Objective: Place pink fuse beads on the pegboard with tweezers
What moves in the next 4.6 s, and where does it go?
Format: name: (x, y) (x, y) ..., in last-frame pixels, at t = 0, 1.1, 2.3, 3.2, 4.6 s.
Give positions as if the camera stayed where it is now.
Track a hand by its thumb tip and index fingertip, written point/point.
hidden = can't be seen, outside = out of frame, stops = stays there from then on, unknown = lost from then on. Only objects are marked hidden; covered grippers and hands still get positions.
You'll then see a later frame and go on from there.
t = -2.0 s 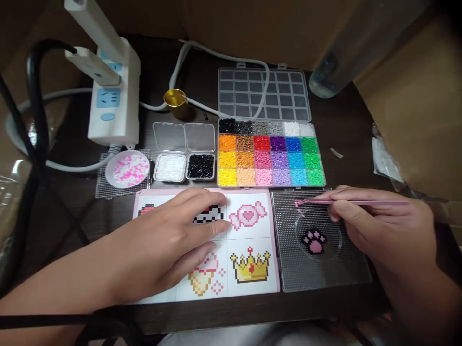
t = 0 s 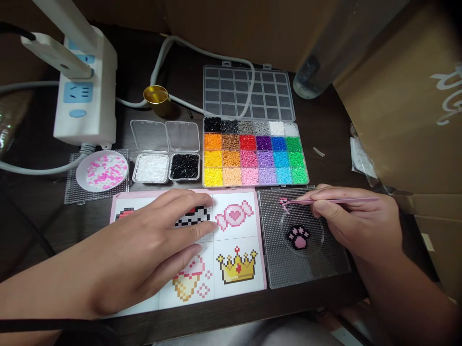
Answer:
right hand: (307, 197)/(302, 206) (314, 194)/(319, 220) (311, 192)/(312, 214) (307, 195)/(309, 211) (309, 196)/(309, 211)

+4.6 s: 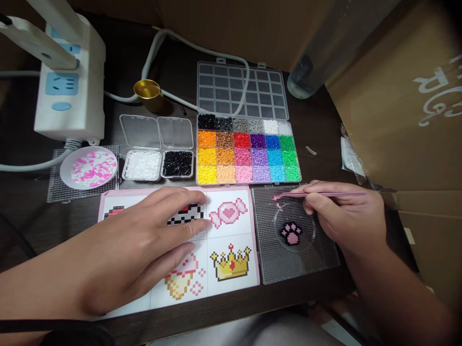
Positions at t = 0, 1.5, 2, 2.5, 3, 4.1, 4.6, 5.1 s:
right hand: (301, 194)/(301, 208) (299, 190)/(292, 197) (300, 190)/(297, 205) (301, 190)/(309, 215) (299, 191)/(300, 208) (303, 189)/(309, 213) (304, 189)/(310, 215) (302, 189)/(307, 214)

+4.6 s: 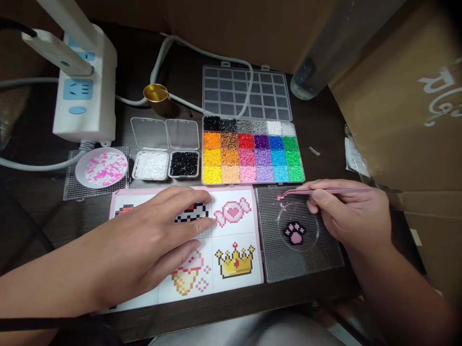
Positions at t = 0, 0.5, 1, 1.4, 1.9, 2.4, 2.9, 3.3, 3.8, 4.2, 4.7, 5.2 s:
right hand: (307, 189)/(314, 215) (305, 189)/(310, 213) (304, 188)/(307, 212) (307, 191)/(315, 216) (307, 189)/(316, 216) (307, 185)/(313, 213) (306, 188)/(307, 207) (305, 188)/(307, 209) (305, 188)/(307, 208) (305, 192)/(308, 211) (307, 193)/(311, 214) (308, 193)/(307, 210)

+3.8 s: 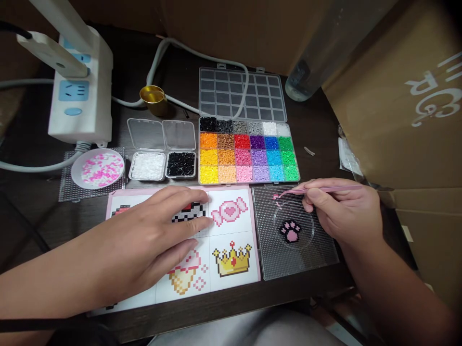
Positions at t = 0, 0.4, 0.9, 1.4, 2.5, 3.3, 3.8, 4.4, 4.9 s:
right hand: (300, 187)/(302, 207) (301, 191)/(304, 209) (302, 192)/(307, 213) (303, 192)/(302, 209) (299, 189)/(302, 206) (298, 189)/(304, 211) (300, 189)/(302, 205) (303, 191)/(307, 212) (304, 190)/(312, 215)

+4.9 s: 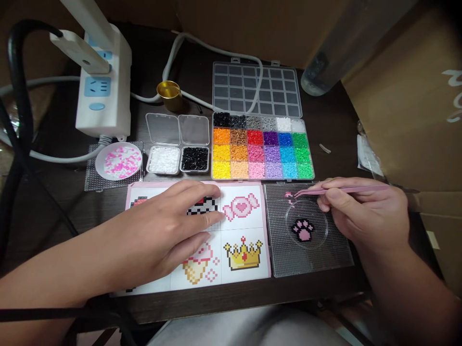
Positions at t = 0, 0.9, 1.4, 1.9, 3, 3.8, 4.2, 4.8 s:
pink tweezers: (339, 190) (433, 164) (358, 158) (318, 161) (302, 152) (335, 149) (356, 183) (337, 192)
left hand: (207, 229)/(224, 223) (197, 225)/(222, 219) (193, 225)/(221, 219) (193, 225)/(221, 219) (198, 224)/(221, 223) stops
right hand: (319, 187)/(326, 213) (414, 155)/(395, 161) (326, 153)/(319, 157) (293, 157)/(286, 159) (278, 150)/(270, 154) (304, 145)/(298, 148) (331, 177)/(324, 197) (317, 187)/(316, 209)

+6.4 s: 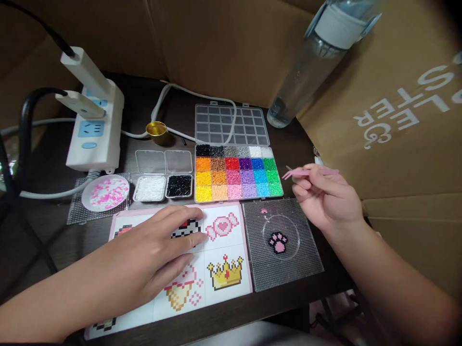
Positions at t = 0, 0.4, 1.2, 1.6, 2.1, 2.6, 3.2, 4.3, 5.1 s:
pink tweezers: (310, 172) (292, 167) (291, 164) (304, 160) (321, 183) (316, 179) (315, 181) (311, 176) (312, 177)
left hand: (184, 250)/(208, 241) (186, 250)/(209, 242) (186, 250)/(208, 244) (186, 250)/(208, 244) (187, 250)/(208, 244) (188, 251)/(208, 242) (191, 253)/(209, 240) (187, 252)/(212, 239) (192, 257)/(211, 238)
right hand: (300, 168)/(295, 175) (284, 163)/(282, 168) (282, 162)/(280, 167) (297, 156)/(297, 157) (314, 180)/(313, 179) (301, 177)/(301, 180) (300, 178)/(300, 179) (295, 175)/(293, 175) (296, 177)/(297, 177)

